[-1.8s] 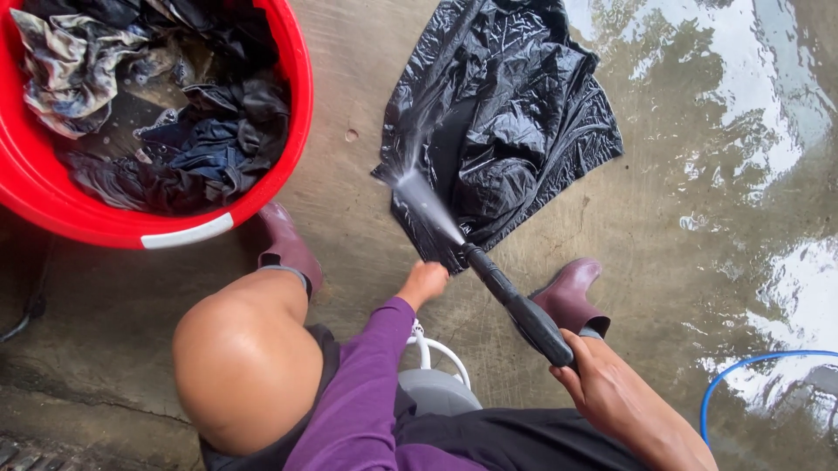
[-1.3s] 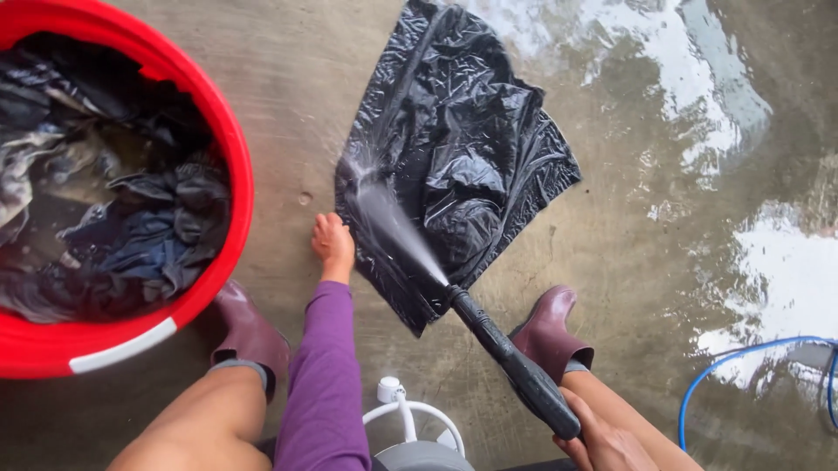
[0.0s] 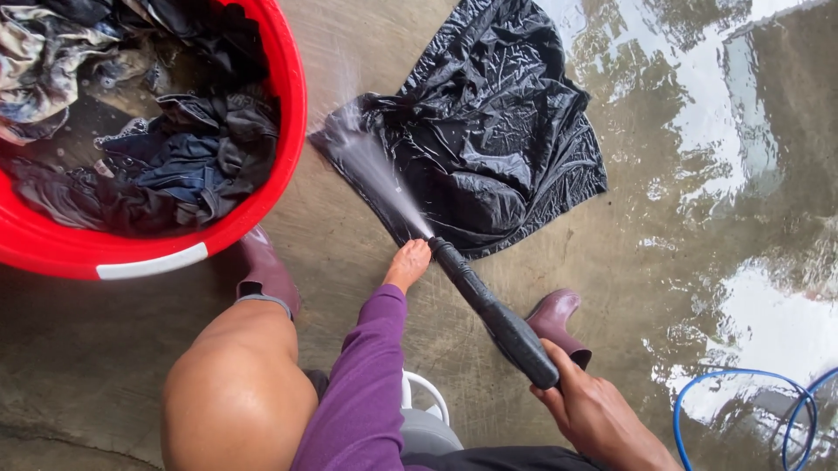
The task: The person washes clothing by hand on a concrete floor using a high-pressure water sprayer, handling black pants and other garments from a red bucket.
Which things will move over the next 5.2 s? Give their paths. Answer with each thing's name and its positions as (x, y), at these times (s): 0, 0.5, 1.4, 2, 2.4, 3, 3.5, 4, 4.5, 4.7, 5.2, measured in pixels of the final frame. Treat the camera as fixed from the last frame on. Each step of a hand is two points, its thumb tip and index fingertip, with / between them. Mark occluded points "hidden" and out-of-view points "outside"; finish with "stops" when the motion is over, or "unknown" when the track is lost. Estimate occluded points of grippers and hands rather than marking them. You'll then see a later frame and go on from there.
black wet garment: (478, 137) (461, 144) (471, 146) (466, 150) (466, 150) (466, 152) (458, 163) (455, 179) stops
black pressure washer spray gun: (513, 340) (548, 367) (571, 393) (632, 349) (604, 332) (585, 303) (625, 296) (644, 289) (667, 294) (662, 295) (625, 274)
left hand: (425, 255)/(428, 251) (423, 316)/(422, 317) (421, 303)/(427, 296) (419, 308)/(428, 300) (421, 305)/(427, 300) (423, 273)/(426, 266) (408, 314)/(405, 285) (413, 339)/(412, 325) (413, 330)/(413, 325) stops
right hand: (536, 389)/(537, 344) (557, 412)/(562, 389) (580, 416)/(580, 429) (636, 379)/(628, 382) (607, 363)/(607, 374) (590, 340)/(596, 340) (626, 327)/(624, 331) (649, 315)/(646, 317) (668, 312)/(664, 328) (666, 316)/(663, 324) (632, 302)/(629, 310)

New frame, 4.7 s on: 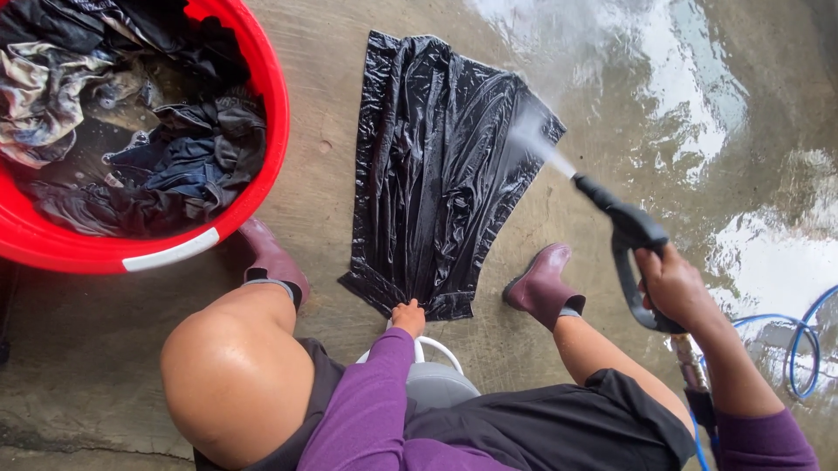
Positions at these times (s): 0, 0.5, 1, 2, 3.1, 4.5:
black pressure washer spray gun: (635, 233) (596, 218) (570, 243) (506, 265) (531, 212) (545, 205)
left hand: (418, 318)/(418, 314) (418, 319)/(417, 315) (418, 312)/(417, 313) (403, 288)/(402, 285) (403, 271)/(400, 253) (438, 311)/(424, 297)
right hand: (641, 250)/(642, 260) (605, 240)/(606, 250) (583, 274)/(584, 276) (532, 303)/(535, 293) (542, 242)/(551, 247) (559, 222)/(563, 227)

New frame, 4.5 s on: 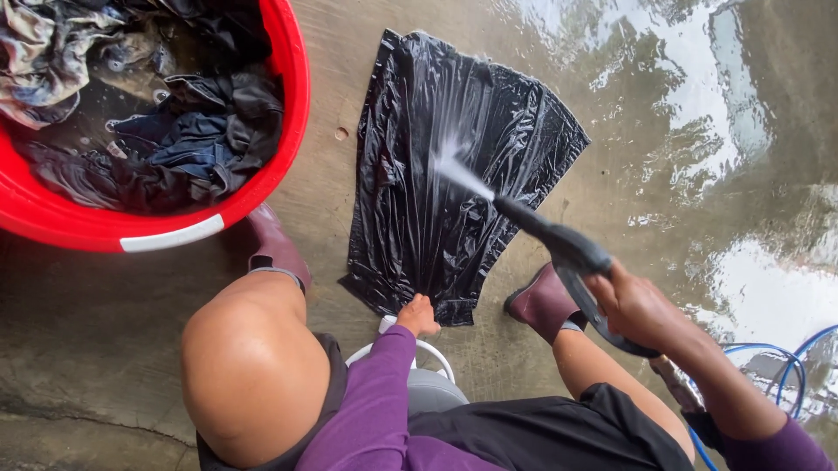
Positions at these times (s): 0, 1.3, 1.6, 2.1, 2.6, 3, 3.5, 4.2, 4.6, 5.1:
black wet garment: (452, 170) (448, 177) (469, 174) (471, 173) (475, 170) (475, 167) (533, 126) (639, 168) (820, 181) (559, 217)
black pressure washer spray gun: (576, 254) (533, 215) (540, 256) (546, 261) (642, 264) (591, 283) (652, 362) stops
left hand: (440, 327)/(427, 310) (363, 232)/(360, 232) (442, 256)/(437, 228) (422, 271)/(425, 243) (400, 265)/(396, 226) (409, 242)/(418, 227) (486, 210)/(501, 195) (497, 145)/(519, 138) outside (491, 28)/(490, 34)
right hand: (590, 277)/(592, 278) (552, 247)/(561, 255) (555, 286)/(566, 289) (563, 289)/(572, 291) (653, 283)/(649, 303) (578, 282)/(585, 282) (501, 225)/(526, 164) (809, 231)/outside outside (739, 203)/(732, 190)

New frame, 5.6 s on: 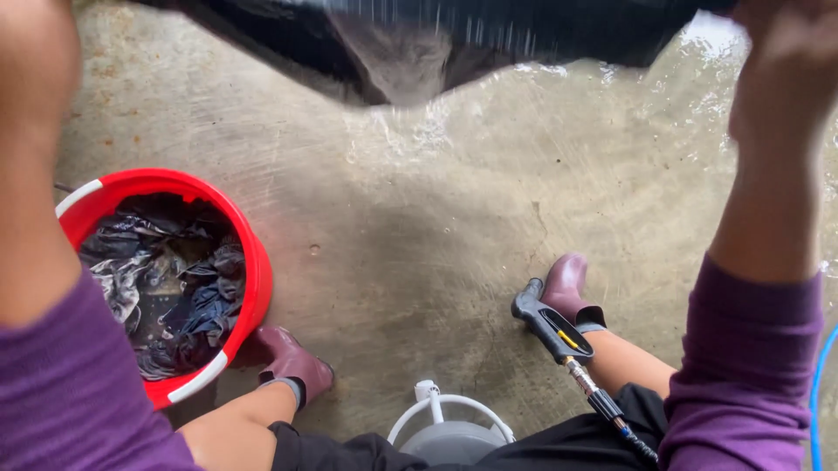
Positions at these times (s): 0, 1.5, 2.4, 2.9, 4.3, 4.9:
black wet garment: (419, 39) (415, 215) (413, 204) (411, 208) (414, 208) (421, 217)
black pressure washer spray gun: (550, 327) (492, 317) (461, 364) (496, 358) (593, 225) (560, 265)
left hand: outside/(54, 25) (452, 358)/(457, 337) (454, 355)/(458, 338) (454, 352)/(457, 335) (441, 331)/(449, 317) (441, 327)/(448, 325)
right hand: (744, 1)/outside (535, 355)/(523, 356) (497, 397)/(487, 347) (525, 384)/(520, 361) (613, 245)/(622, 261) (587, 285)/(604, 310)

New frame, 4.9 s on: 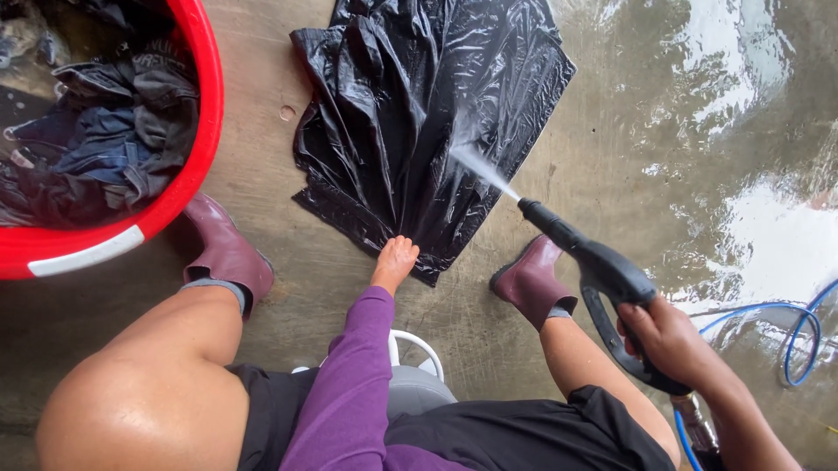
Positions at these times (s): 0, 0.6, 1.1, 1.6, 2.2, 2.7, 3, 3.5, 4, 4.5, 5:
black wet garment: (426, 124) (429, 137) (433, 153) stops
black pressure washer spray gun: (613, 277) (589, 287) (613, 278) (524, 316) (550, 273) (615, 221) (633, 219) (634, 235) (659, 240) (644, 267) (573, 278)
left hand: (404, 254)/(412, 253) (407, 262)/(414, 257) (348, 191)/(354, 150) (343, 166)/(332, 119) (355, 173)/(349, 124) (359, 173)/(355, 126) (358, 175)/(355, 126) (360, 178)/(358, 130) (361, 179)/(358, 133) (365, 183)/(367, 139) (366, 183)/(368, 139)
right hand: (625, 306)/(627, 333) (605, 327)/(603, 312) (619, 310)/(622, 303) (541, 347)/(537, 317) (565, 297)/(568, 306) (617, 243)/(621, 254) (634, 241)/(634, 258) (638, 252)/(640, 268) (661, 261)/(658, 271) (646, 286)/(648, 304) (586, 302)/(589, 316)

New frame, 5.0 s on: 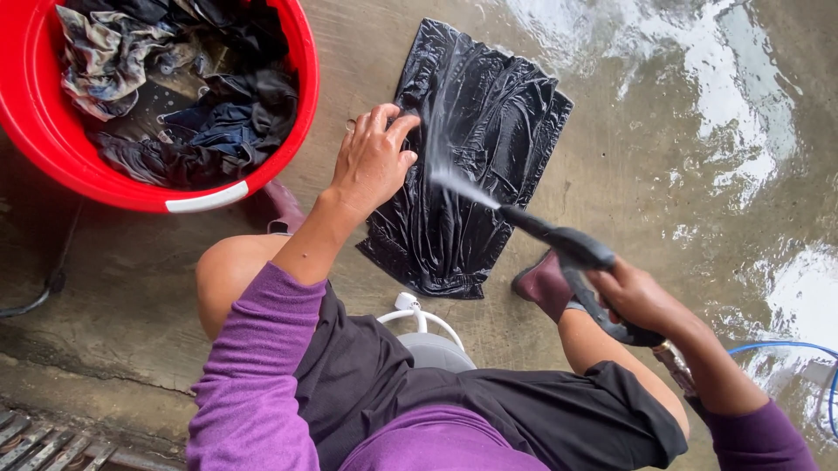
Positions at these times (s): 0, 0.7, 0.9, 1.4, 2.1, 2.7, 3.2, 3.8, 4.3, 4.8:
black wet garment: (463, 157) (463, 157) (463, 157) (463, 157) (463, 157) (463, 157) (455, 164) (444, 168) (447, 162) (448, 158)
black pressure washer spray gun: (579, 251) (573, 246) (534, 287) (534, 273) (568, 230) (584, 235) (615, 272) (639, 305) (600, 303) (556, 316)
left hand: (410, 157)/(415, 122) (410, 156)/(412, 121) (410, 155)/(412, 121) (412, 156)/(413, 121) (412, 158)/(413, 124) (413, 163)/(416, 134) (451, 229)/(451, 219) (496, 265)/(485, 234) (444, 306)/(442, 285) (455, 307)/(448, 278)
right hand: (591, 270)/(594, 286) (572, 269)/(584, 282) (547, 313)/(550, 308) (549, 297)/(551, 287) (569, 256)/(583, 278) (594, 255)/(604, 282) (627, 298)/(632, 319) (650, 338)/(646, 372) (609, 336)/(612, 316) (566, 343)/(568, 319)

